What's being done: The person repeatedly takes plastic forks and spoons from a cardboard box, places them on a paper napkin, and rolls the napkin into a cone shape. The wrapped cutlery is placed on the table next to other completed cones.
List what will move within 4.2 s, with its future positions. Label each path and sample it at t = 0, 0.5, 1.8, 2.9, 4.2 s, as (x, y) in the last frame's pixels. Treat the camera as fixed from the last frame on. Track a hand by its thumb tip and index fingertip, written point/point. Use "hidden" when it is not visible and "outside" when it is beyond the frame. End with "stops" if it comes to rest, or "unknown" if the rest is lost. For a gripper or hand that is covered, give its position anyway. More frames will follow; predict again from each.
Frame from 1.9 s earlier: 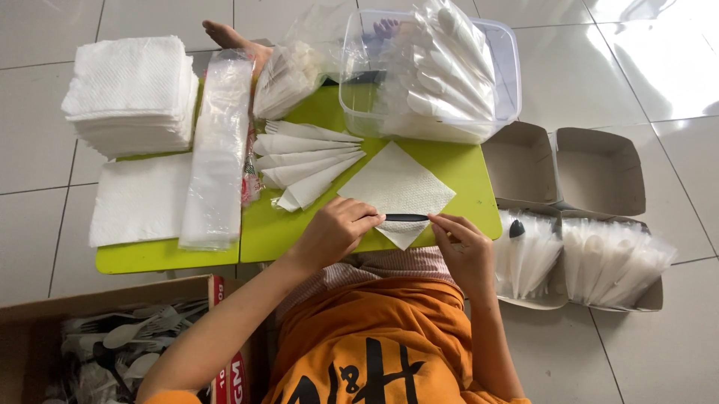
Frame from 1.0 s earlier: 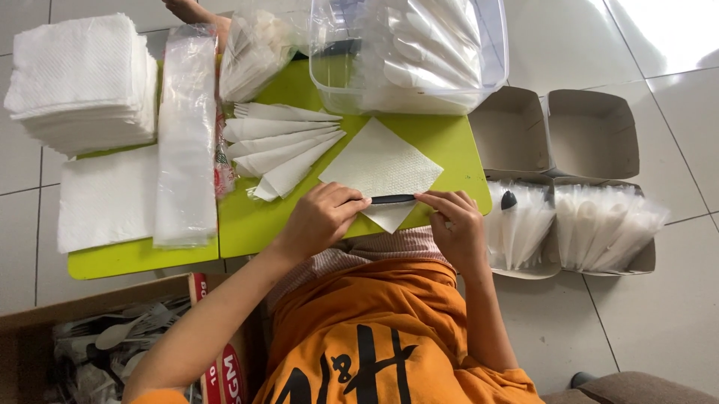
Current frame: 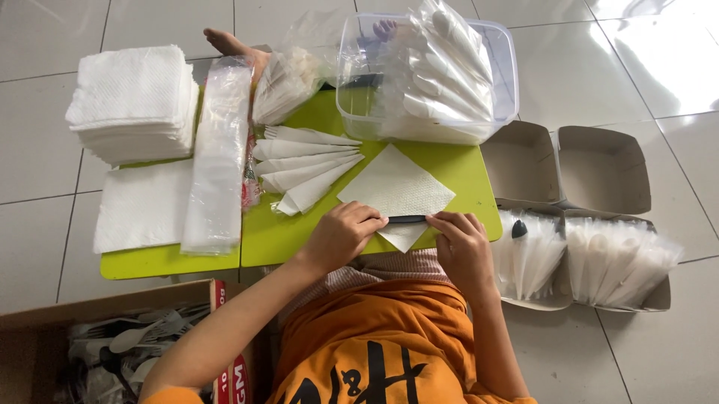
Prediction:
black plastic spoon and fork: (397, 219) (395, 220) (389, 218) (387, 218) (381, 212)
left hand: (374, 226)/(379, 226) (371, 229)/(379, 228) (374, 230)/(379, 224) (371, 226)/(380, 220) (363, 206)/(362, 203)
right hand: (444, 234)/(427, 222) (395, 258)/(422, 213) (403, 206)/(404, 197) (402, 232)/(399, 218) (411, 221)/(402, 213)

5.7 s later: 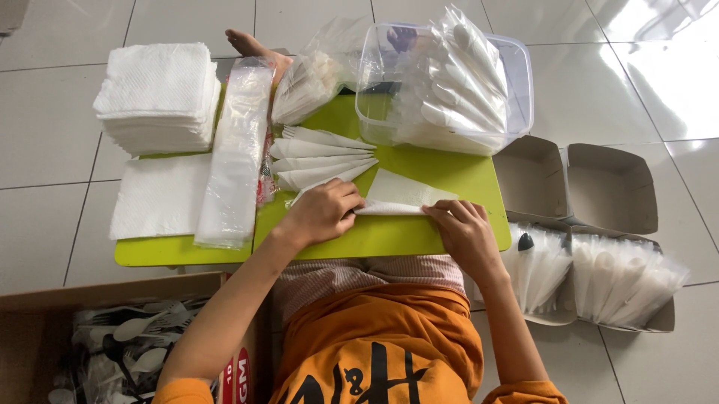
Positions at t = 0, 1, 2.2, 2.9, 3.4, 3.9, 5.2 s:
white paper napkin: (400, 198) (402, 207) (399, 212) (402, 208) (398, 207) (379, 194) (362, 200)
black plastic spoon and fork: (390, 209) (391, 212) (391, 214) (392, 210) (389, 208) (371, 197) (356, 204)
left hand: (353, 217)/(355, 209) (362, 227)/(367, 209) (368, 215)/(369, 207) (370, 219)/(365, 215) (365, 212)/(360, 210) (360, 219)/(360, 206) (343, 211)/(343, 210)
right hand: (434, 218)/(426, 212) (441, 216)/(436, 212) (444, 208)/(441, 205) (447, 208)/(439, 202) (443, 204)/(438, 201) (410, 184)/(411, 183) (393, 188)/(393, 183)

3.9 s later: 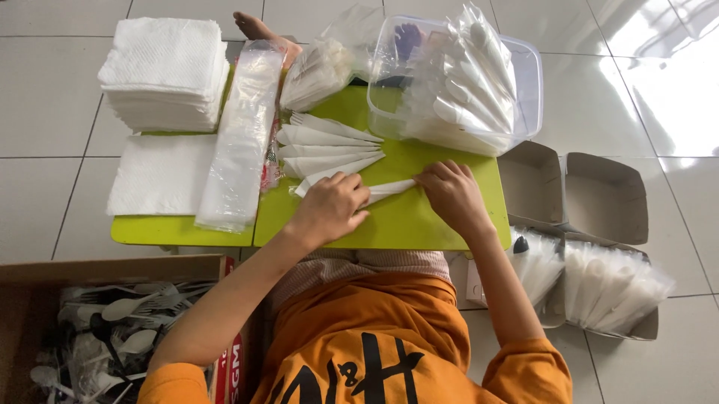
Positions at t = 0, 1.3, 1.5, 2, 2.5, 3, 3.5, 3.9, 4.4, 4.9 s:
white paper napkin: (384, 190) (367, 194) (365, 192) (361, 187) (357, 180) (355, 176) (358, 178) (356, 182) (352, 179) (351, 178)
black plastic spoon and fork: (376, 192) (360, 198) (359, 195) (354, 190) (350, 183) (348, 180) stops
left hand: (364, 213)/(364, 200) (347, 204)/(348, 203) (342, 199)/(342, 197) (339, 207)/(341, 194) (333, 196)/(336, 187) (328, 196)/(334, 186) (326, 200)/(334, 189) (330, 205)/(333, 199) (320, 196)/(327, 194) (319, 206)/(323, 188)
right hand: (416, 181)/(417, 180) (399, 184)/(399, 179) (399, 180)/(397, 175) (394, 177)/(389, 173) (390, 171)/(388, 170) (387, 166)/(385, 167) (393, 164)/(393, 160) stops

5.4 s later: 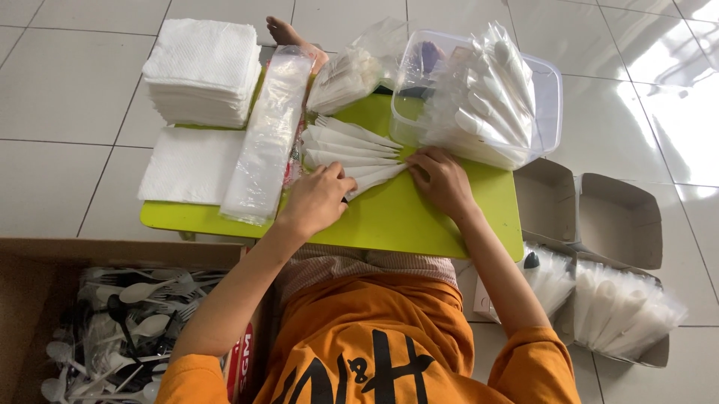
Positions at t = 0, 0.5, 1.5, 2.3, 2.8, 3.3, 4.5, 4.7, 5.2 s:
white paper napkin: (373, 178) (373, 177) (366, 182) (367, 183) (366, 192) (373, 187) (425, 191) (403, 189) (394, 190)
black plastic spoon and fork: (366, 182) (366, 182) (360, 186) (362, 186) (361, 195) (366, 191) (431, 181) (407, 181) (398, 182)
left hand: (343, 207)/(349, 192) (341, 203)/(350, 188) (345, 202)/(349, 184) (347, 203)/(348, 186) (341, 199)/(339, 204) (339, 196)/(340, 198) (325, 174)/(323, 161) (267, 224)/(254, 193) (249, 206)/(251, 201)
right hand: (412, 169)/(408, 160) (414, 171)/(408, 161) (369, 186)/(370, 175) (377, 184)/(380, 185) (384, 189)/(376, 184) (416, 178)/(409, 166) (410, 206)/(415, 197) (393, 202)/(396, 196) (387, 200)/(392, 194)

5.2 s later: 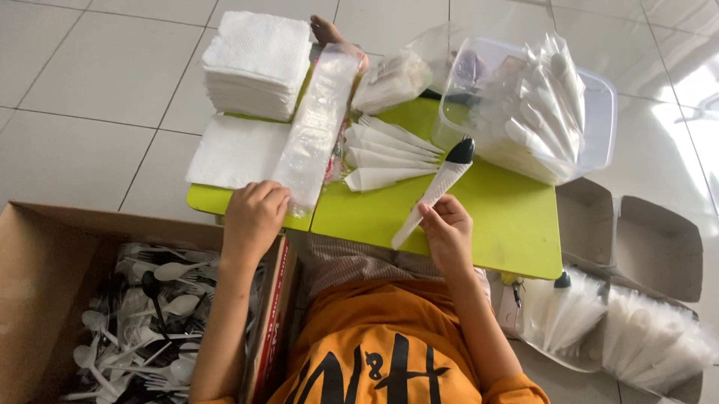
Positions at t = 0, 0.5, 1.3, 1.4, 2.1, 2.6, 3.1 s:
clear plastic sleeve: hidden hidden hidden hidden (303, 153) (303, 155) (292, 213)
left hand: (287, 200)/(289, 196) (278, 197)/(286, 199) (274, 197)/(277, 197) (275, 203)/(282, 198) (290, 235)/(295, 224) (294, 237)/(297, 229) (298, 241)/(298, 225)

